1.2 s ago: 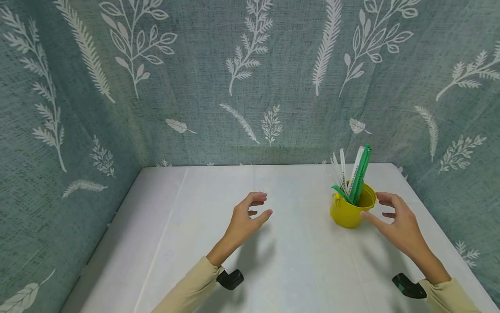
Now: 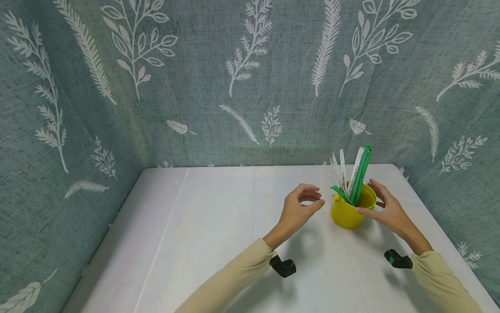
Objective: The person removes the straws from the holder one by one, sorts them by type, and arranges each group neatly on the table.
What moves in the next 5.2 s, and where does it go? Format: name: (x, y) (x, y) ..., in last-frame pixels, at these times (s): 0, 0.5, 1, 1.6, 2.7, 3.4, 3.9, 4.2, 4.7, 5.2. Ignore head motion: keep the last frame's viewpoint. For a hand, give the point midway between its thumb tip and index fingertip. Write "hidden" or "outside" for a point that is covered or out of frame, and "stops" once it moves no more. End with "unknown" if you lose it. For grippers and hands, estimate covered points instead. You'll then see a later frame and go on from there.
green wrapped straw: (341, 195) (341, 195) (345, 196) (345, 193) (349, 192) (338, 176) (325, 182) (322, 185) (323, 192) (324, 202)
left hand: (315, 195) (332, 191) (339, 193) (334, 185) (336, 178) (321, 153) (309, 151) (308, 154) (312, 161) (315, 171)

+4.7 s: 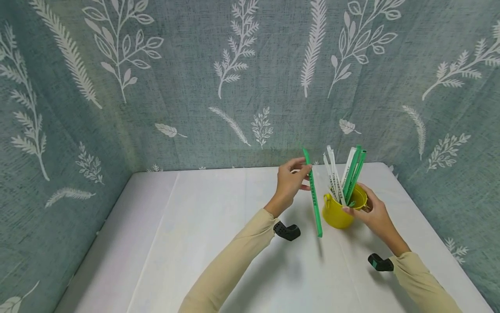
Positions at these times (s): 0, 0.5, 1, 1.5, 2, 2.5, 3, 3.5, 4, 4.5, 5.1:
green wrapped straw: (313, 193) (312, 202) (314, 206) (315, 209) (316, 211) (316, 215) stops
left hand: (302, 162) (305, 172) (306, 179) (304, 185) (304, 189) (303, 190) (303, 184) (304, 176) (308, 174) (305, 164) (320, 165)

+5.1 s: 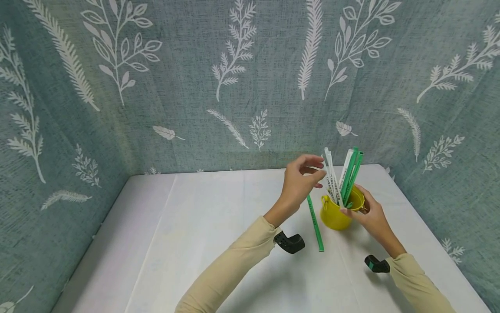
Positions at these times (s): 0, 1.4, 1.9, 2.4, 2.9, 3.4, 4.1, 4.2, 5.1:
green wrapped straw: (349, 205) (349, 205) (350, 203) (351, 198) (348, 193) (346, 190) (344, 180) (344, 180) (323, 196)
left hand: (317, 166) (344, 203) (345, 203) (344, 198) (343, 187) (338, 177) (332, 162) (331, 162) (308, 161)

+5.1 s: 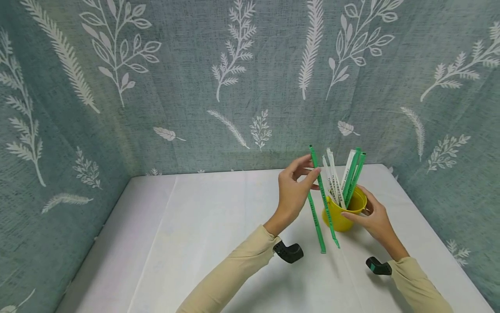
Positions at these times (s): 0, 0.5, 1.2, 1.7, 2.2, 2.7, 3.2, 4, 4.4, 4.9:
green wrapped straw: (324, 197) (310, 201) (311, 214) (310, 217) (309, 219) (312, 219) (313, 222) (309, 206) stops
left hand: (309, 163) (295, 166) (299, 180) (297, 186) (296, 188) (298, 191) (300, 194) (296, 179) (297, 166) (301, 155)

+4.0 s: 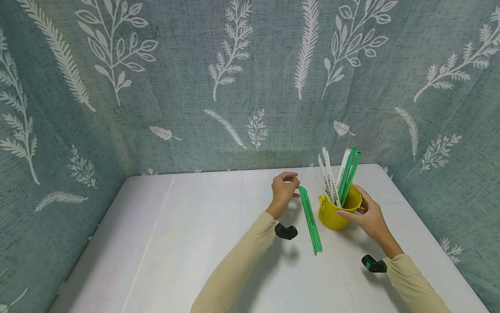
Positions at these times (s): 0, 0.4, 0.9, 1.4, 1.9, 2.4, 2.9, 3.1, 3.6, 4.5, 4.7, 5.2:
wide green wrapped straw: (346, 176) (346, 176) (346, 176) (346, 176) (346, 176) (346, 176) (346, 176) (352, 171) (358, 176) stops
left hand: (292, 178) (293, 165) (297, 154) (314, 145) (335, 151) (344, 166) (342, 174) (343, 176) (348, 182) stops

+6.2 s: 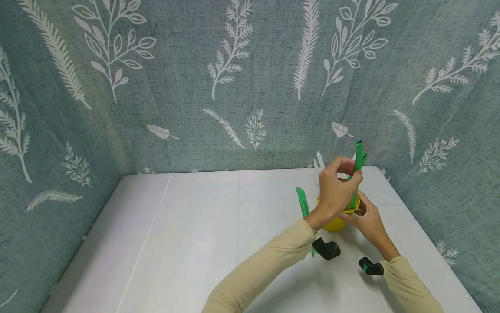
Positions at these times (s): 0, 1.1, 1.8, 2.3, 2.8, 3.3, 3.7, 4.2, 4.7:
wide green wrapped straw: (357, 176) (346, 172) (328, 175) (321, 178) (312, 184) (304, 191) (302, 195) (300, 203) (300, 210)
left hand: (351, 168) (335, 157) (319, 158) (311, 159) (303, 164) (297, 170) (293, 174) (293, 182) (292, 190)

